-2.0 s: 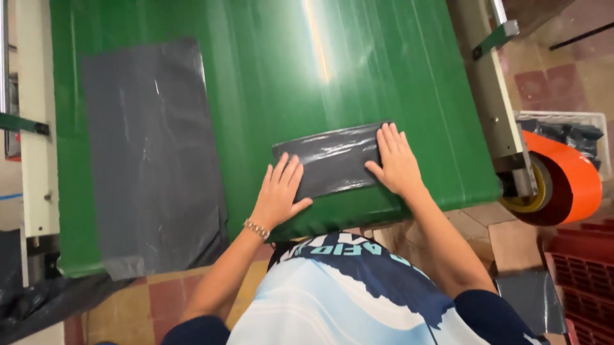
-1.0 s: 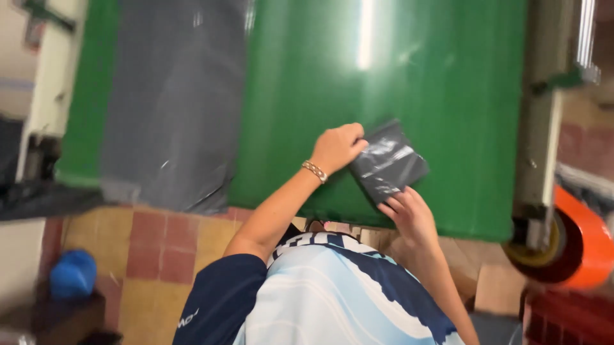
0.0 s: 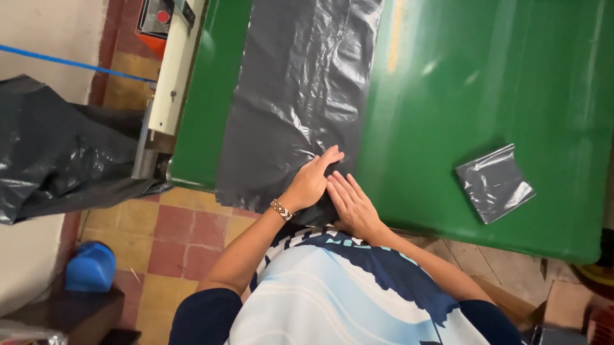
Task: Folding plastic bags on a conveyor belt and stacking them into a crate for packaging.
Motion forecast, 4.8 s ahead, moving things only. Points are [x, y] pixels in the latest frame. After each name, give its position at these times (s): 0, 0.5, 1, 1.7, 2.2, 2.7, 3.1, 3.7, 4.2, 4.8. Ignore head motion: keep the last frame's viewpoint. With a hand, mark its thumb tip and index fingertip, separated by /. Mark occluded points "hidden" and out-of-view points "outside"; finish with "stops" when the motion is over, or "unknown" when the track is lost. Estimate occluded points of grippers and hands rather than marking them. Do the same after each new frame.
black plastic bag: [299, 96] [304, 91] [317, 52] [316, 47] [316, 58] [305, 70] [302, 75] [314, 95] [327, 103] [352, 116]
left hand: [323, 177]/[336, 147] [295, 115]/[310, 122] [266, 40]/[254, 51] [317, 50]/[308, 30] outside/[285, 16] [250, 45]/[238, 21] [292, 83]/[282, 44] [283, 141]/[278, 137] [306, 89]/[292, 90] [348, 110]/[337, 101]
right hand: [330, 222]/[327, 185] [332, 176]/[328, 167] [373, 14]/[373, 16] [359, 14]/outside [357, 20]/[360, 14] [338, 99]/[343, 85] [301, 87]/[318, 48] [281, 146]/[277, 126] [339, 121]/[335, 122] [352, 131]/[366, 122]

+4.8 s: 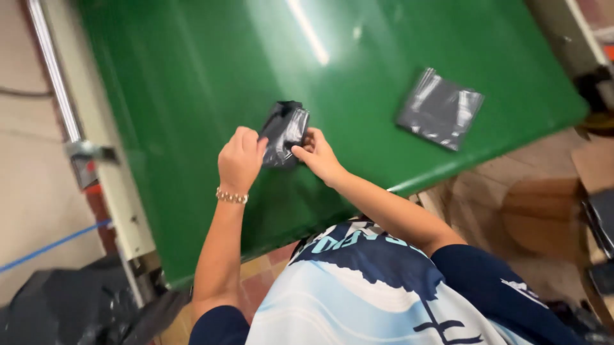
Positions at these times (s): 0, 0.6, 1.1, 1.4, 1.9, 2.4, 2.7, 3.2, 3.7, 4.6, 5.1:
black plastic bag: [440, 109] [444, 112] [447, 115] [525, 118] hidden hidden hidden hidden hidden hidden hidden
black plastic bag: [285, 134] [444, 108] [437, 113] [502, 118] outside outside outside stops
left hand: [267, 138]/[254, 137] [428, 89]/[414, 93] [431, 100]/[419, 87] [521, 105]/[520, 96] [529, 126]/[527, 116] [518, 126]/[518, 119] [515, 125]/[515, 121] [416, 154]/[413, 148] [331, 190]/[328, 184] [242, 214]/[243, 213] [243, 215]/[243, 213]
right hand: [290, 148]/[300, 131] [465, 113]/[500, 81] [459, 121]/[491, 76] [536, 112]/[532, 85] outside outside outside outside [416, 136]/[439, 119] [351, 169]/[369, 140] [353, 169]/[370, 140]

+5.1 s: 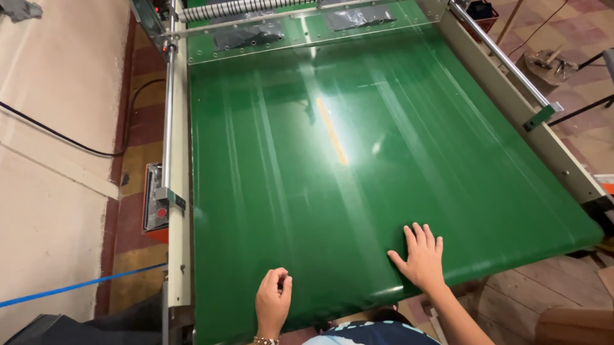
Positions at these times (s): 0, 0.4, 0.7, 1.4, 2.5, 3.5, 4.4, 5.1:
black plastic bag: hidden hidden hidden [428, 60] [471, 178] [475, 195] [433, 199] [460, 210]
left hand: [287, 279]/[288, 276] [307, 279]/[304, 277] [351, 274]/[350, 272] [426, 257]/[421, 254] [443, 290]/[466, 261] [435, 203]/[424, 207] [387, 187]/[374, 180] [384, 193]/[413, 199]
right hand: [390, 253]/[408, 228] [401, 252]/[408, 233] [429, 238]/[430, 228] [495, 223]/[500, 213] [516, 242]/[536, 251] [521, 207]/[517, 199] [441, 169]/[459, 157] [481, 183]/[489, 177]

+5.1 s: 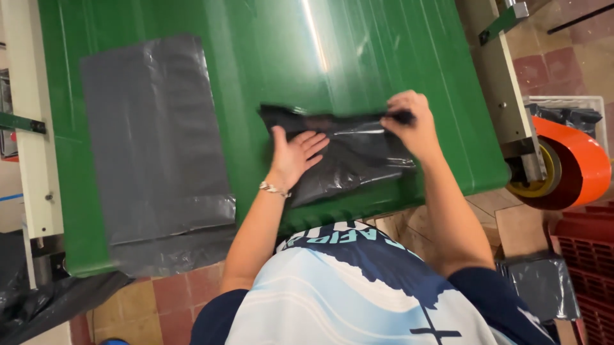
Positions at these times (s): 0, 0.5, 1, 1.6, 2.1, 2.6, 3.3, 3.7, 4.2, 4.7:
black plastic bag: [345, 153] [343, 161] [342, 164] [363, 167] [378, 160] [369, 161] stops
black plastic bag: [158, 153] [158, 153] [158, 153] [158, 153] [158, 153] [158, 153] [149, 177] [143, 174] [147, 167] [147, 145]
left hand: [273, 125]/[316, 131] [288, 170]/[270, 151] [334, 192]/[314, 155] [353, 183]/[349, 183] [359, 146]/[345, 145] [187, 177]/[186, 166] [184, 274]/[174, 262] [188, 244]/[170, 241] [187, 233]/[175, 201] [125, 191]/[161, 197]
right hand: [381, 120]/[390, 114] [404, 168]/[396, 156] [344, 164]/[356, 130] [337, 209]/[334, 197] [388, 180]/[385, 172] [302, 203]/[300, 195] [211, 254]/[207, 247] [206, 251]/[200, 211] [237, 245]/[199, 227] [230, 192]/[209, 194]

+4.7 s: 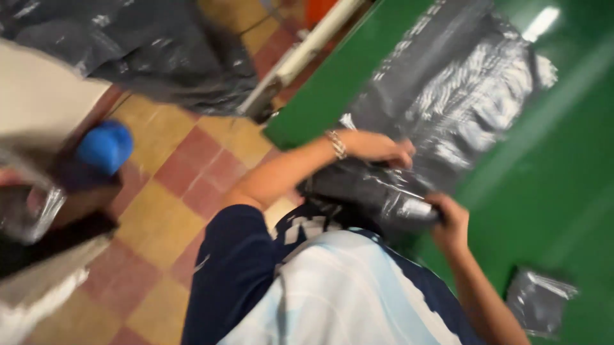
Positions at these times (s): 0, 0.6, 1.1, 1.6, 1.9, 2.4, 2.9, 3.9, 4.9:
black plastic bag: [436, 120] [428, 106] [430, 116] [424, 126] [466, 98] [456, 76] [448, 69] [435, 95] [442, 132]
left hand: [407, 148]/[404, 170] [426, 31]/[411, 28] [318, 163]/[290, 176] [317, 172]/[318, 176] [449, 37]/[450, 45] outside/[466, 7] [431, 110]/[453, 78] [375, 93]/[400, 68] [451, 113]/[447, 93]
right hand: [433, 213]/[424, 200] [532, 77]/[527, 80] [408, 219]/[426, 193] [379, 230]/[397, 204] [436, 182]/[470, 154] [541, 97]/[535, 105] [505, 66]/[549, 41] [447, 143]/[451, 132] [447, 148]/[442, 149]

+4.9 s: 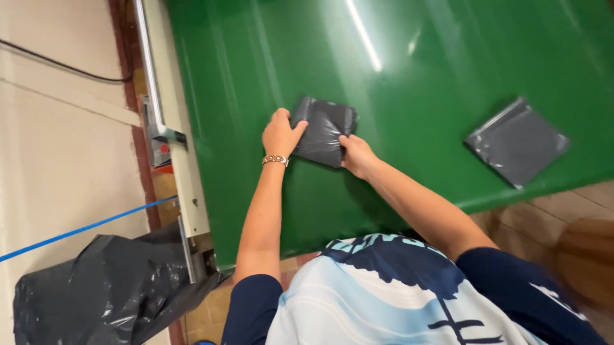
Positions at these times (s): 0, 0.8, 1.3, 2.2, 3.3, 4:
black plastic bag: [518, 142] [518, 148] [519, 151] outside hidden hidden
black plastic bag: [323, 131] [531, 144] [517, 148] outside outside outside
left hand: [306, 123]/[290, 118] [522, 118]/[504, 117] [513, 130]/[493, 120] outside outside [554, 234]/[548, 210]
right hand: [337, 136]/[337, 139] [556, 145]/[598, 127] [545, 151]/[577, 129] outside outside outside

